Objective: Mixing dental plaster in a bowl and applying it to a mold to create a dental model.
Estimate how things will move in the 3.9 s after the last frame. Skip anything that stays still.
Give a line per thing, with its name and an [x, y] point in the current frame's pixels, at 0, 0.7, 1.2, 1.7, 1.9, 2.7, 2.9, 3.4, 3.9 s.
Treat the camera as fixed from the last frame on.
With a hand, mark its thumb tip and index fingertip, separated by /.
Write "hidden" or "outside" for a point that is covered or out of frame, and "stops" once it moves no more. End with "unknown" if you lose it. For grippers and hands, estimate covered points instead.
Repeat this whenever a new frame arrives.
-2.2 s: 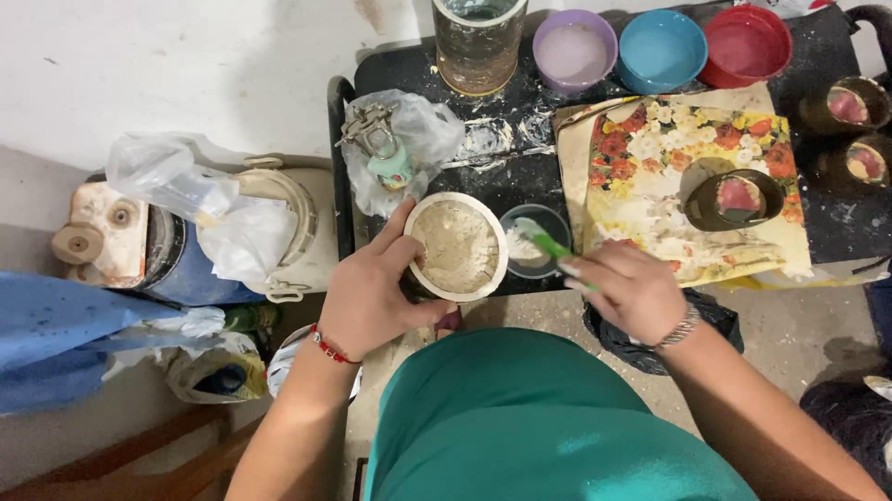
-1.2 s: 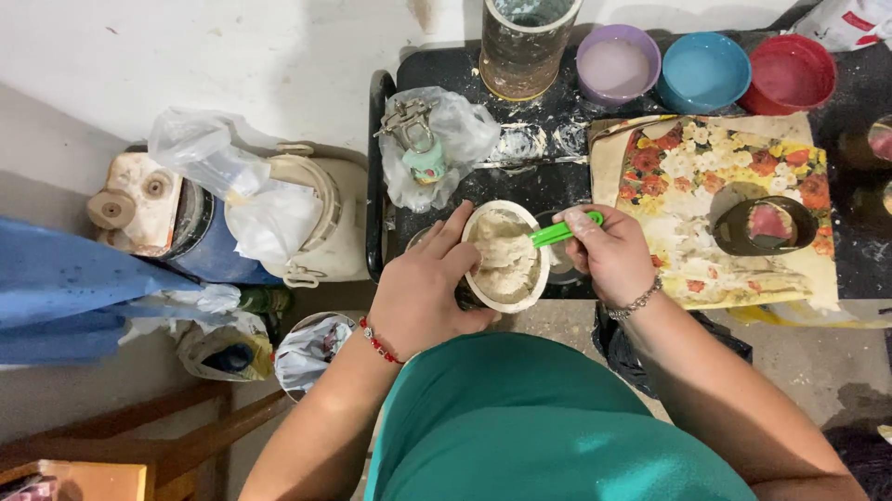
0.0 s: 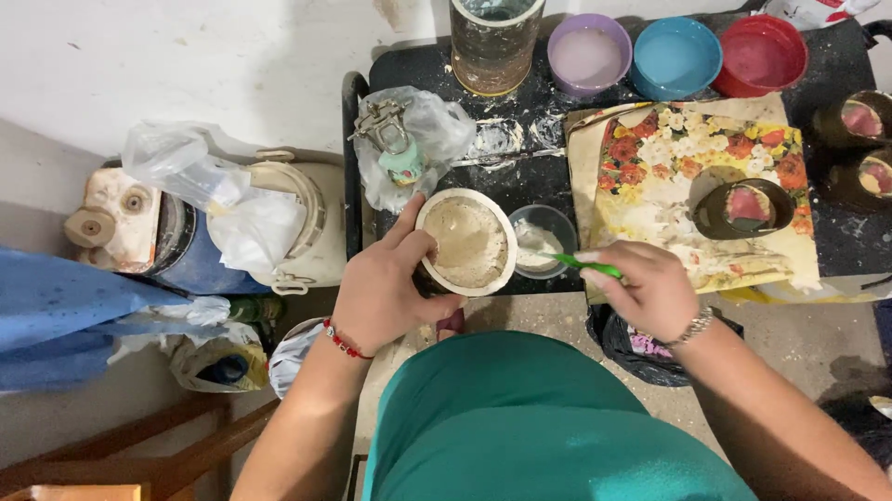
tall white-rimmed canister of beige plaster powder: [466, 244] [484, 257] [481, 256] [467, 244] [464, 246] [473, 252] [483, 256] [484, 256] [453, 250]
green spatula: [569, 260] [505, 247] [519, 242] [604, 218] [572, 233] [581, 216] [507, 248] [520, 237] [574, 230]
left hand: [452, 299]/[427, 262] [477, 312]/[455, 271] [472, 310]/[449, 269] [455, 304]/[428, 264] [452, 304]/[427, 265] [463, 309]/[438, 270] [474, 311]/[450, 271] [475, 311]/[452, 272] [440, 308]/[415, 271]
right hand: [595, 267]/[590, 260] [515, 240]/[516, 227] [545, 216]/[540, 218] [641, 198]/[633, 200] [595, 227]/[593, 223] [622, 209]/[615, 196] [525, 231]/[521, 224] [556, 209]/[548, 212] [596, 234]/[595, 225]

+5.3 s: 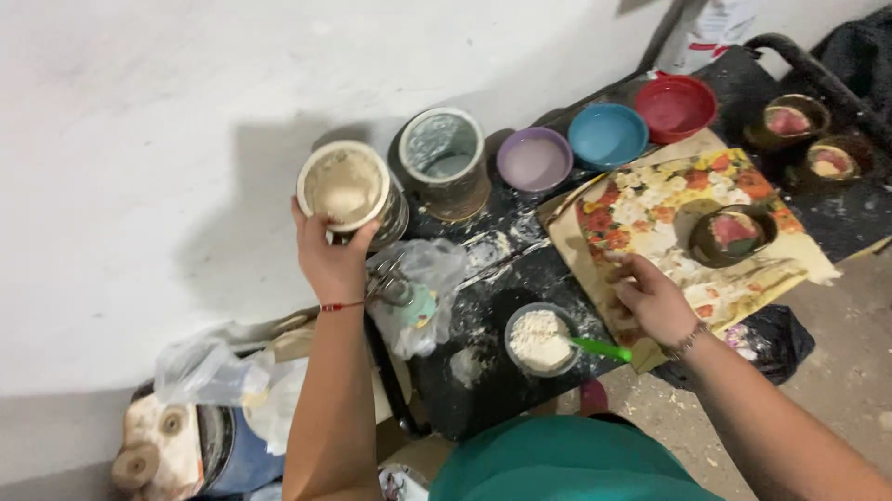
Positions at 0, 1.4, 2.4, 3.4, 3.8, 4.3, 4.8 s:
tall white-rimmed canister of beige plaster powder: [351, 195] [363, 211] stops
green spatula: [588, 345] [588, 345] [588, 345] [588, 345] [588, 345] [588, 345] [582, 328]
purple bowl: [534, 161] [608, 261] [603, 317] [594, 287] [533, 174] [525, 166] [525, 166]
left hand: [373, 221]/[333, 221] [506, 338]/[493, 313] [528, 406]/[502, 357] [518, 402]/[499, 362] [491, 414]/[481, 389] [494, 407]/[486, 385] [557, 377]/[505, 296]
right hand: [615, 282]/[607, 261] [636, 302]/[652, 285] [632, 355]/[653, 340] [628, 320]/[645, 310] [540, 206]/[560, 203] [548, 213]/[564, 203] [574, 340]/[569, 326]

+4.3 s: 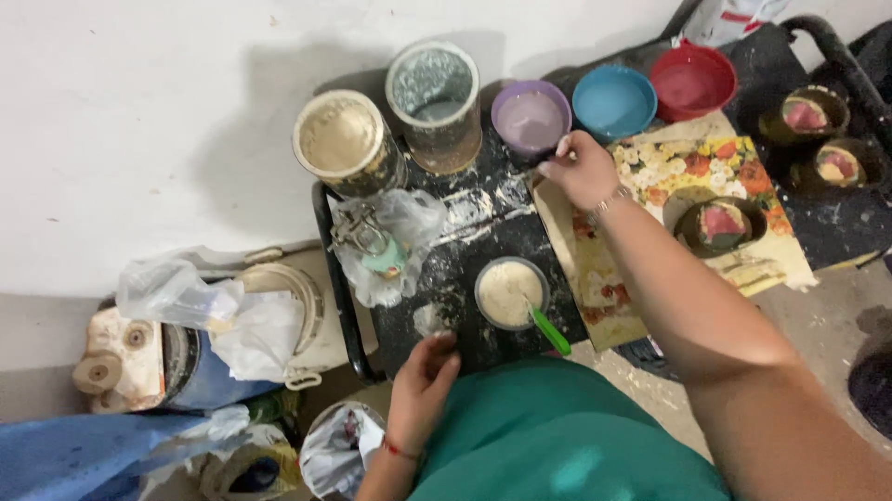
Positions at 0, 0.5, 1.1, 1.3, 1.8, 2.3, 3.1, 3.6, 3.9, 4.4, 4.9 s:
green spatula: [542, 323] [557, 294] [531, 303] [534, 285] [536, 275] [534, 272] [525, 296] [528, 298] [547, 285] [549, 289] [550, 297]
left hand: [455, 360]/[452, 339] [522, 339]/[483, 252] [523, 329]/[494, 256] stops
right hand: [543, 171]/[562, 163] [546, 305]/[544, 291] [524, 312]/[515, 301] [527, 294]/[519, 287] [525, 284]/[522, 277] [523, 284]/[520, 276] [513, 307]/[509, 297] [516, 307]/[510, 297] [533, 296]/[528, 289] [535, 299]/[531, 291] [529, 305]/[528, 299]

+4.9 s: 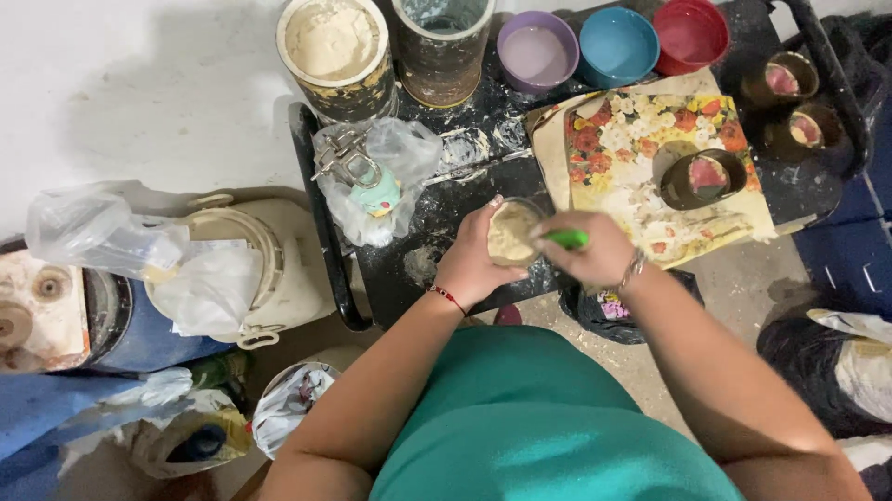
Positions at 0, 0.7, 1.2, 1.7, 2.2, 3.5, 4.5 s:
green spatula: [555, 238] [526, 224] [539, 211] [550, 214] [556, 206] [653, 179] hidden
small gray mixing bowl: [514, 232] [510, 235] [513, 232] [515, 231] [515, 234] [613, 216] [650, 216]
left hand: [524, 270]/[494, 204] [527, 268]/[493, 205] [527, 271]/[494, 204] [527, 271]/[493, 204] [522, 276]/[488, 190] [589, 192]/[582, 173] [612, 181]/[628, 178]
right hand: [533, 245]/[531, 241] [508, 232]/[507, 226] [519, 224]/[522, 216] [528, 225]/[529, 219] [543, 207]/[547, 193] [687, 182]/[698, 184] [706, 186]/[720, 199]

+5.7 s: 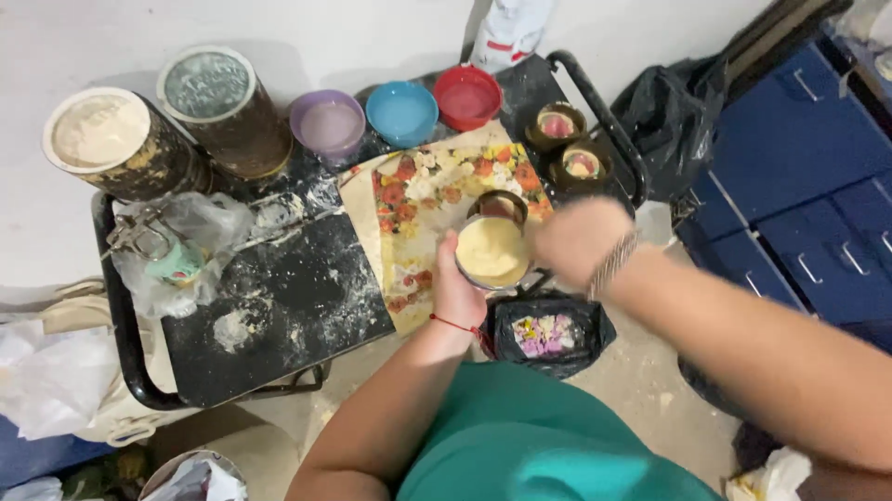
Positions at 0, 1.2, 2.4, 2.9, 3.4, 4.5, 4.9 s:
green spatula: hidden hidden hidden [540, 246] [567, 258] [532, 253] [540, 268]
small gray mixing bowl: [493, 250] [507, 258] [494, 247] [512, 253] [521, 253] [547, 281] [505, 249]
left hand: [452, 227]/[474, 223] [471, 232]/[487, 232] [458, 221]/[477, 220] [466, 221]/[500, 219] [487, 220]/[506, 214] [515, 250]/[523, 240] [484, 227]/[472, 215]
right hand: [536, 241]/[546, 250] [536, 239]/[549, 250] [533, 248]/[552, 257] [578, 250]/[570, 247] [603, 267]/[592, 259] [542, 224]/[555, 225] [556, 270]/[563, 269]

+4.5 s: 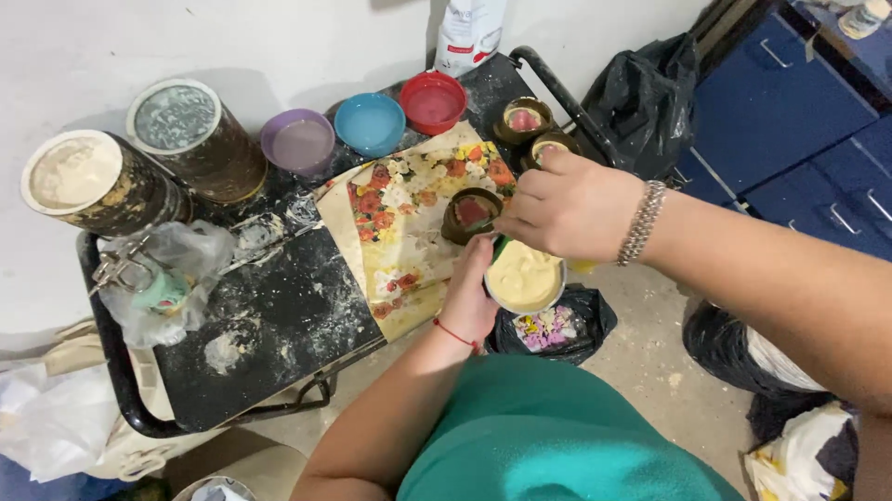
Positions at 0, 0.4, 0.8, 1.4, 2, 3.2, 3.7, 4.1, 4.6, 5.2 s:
green spatula: [499, 248] [514, 262] [499, 270] [540, 254] [580, 239] [481, 201] [487, 229] [486, 203] [496, 250] [495, 201]
small gray mixing bowl: [524, 274] [480, 247] [477, 251] [490, 247] [517, 248] [471, 234] [450, 228] [477, 234] [455, 237] [414, 262]
left hand: [490, 248]/[498, 237] [456, 228]/[445, 217] [442, 230]/[455, 223] [452, 233]/[469, 223] [470, 230]/[500, 222] [456, 239]/[448, 206] [429, 216]/[415, 212] [447, 229]/[430, 222] [411, 248]/[416, 229] [361, 279]/[386, 252]
right hand: [505, 219]/[518, 219] [530, 263]/[538, 261] [525, 262]/[541, 269] [530, 245]/[541, 251] [615, 243]/[605, 239] [499, 177]/[497, 179] [513, 238]/[528, 243] [505, 189]/[510, 190] [515, 242]/[514, 250] [514, 205]/[511, 196]

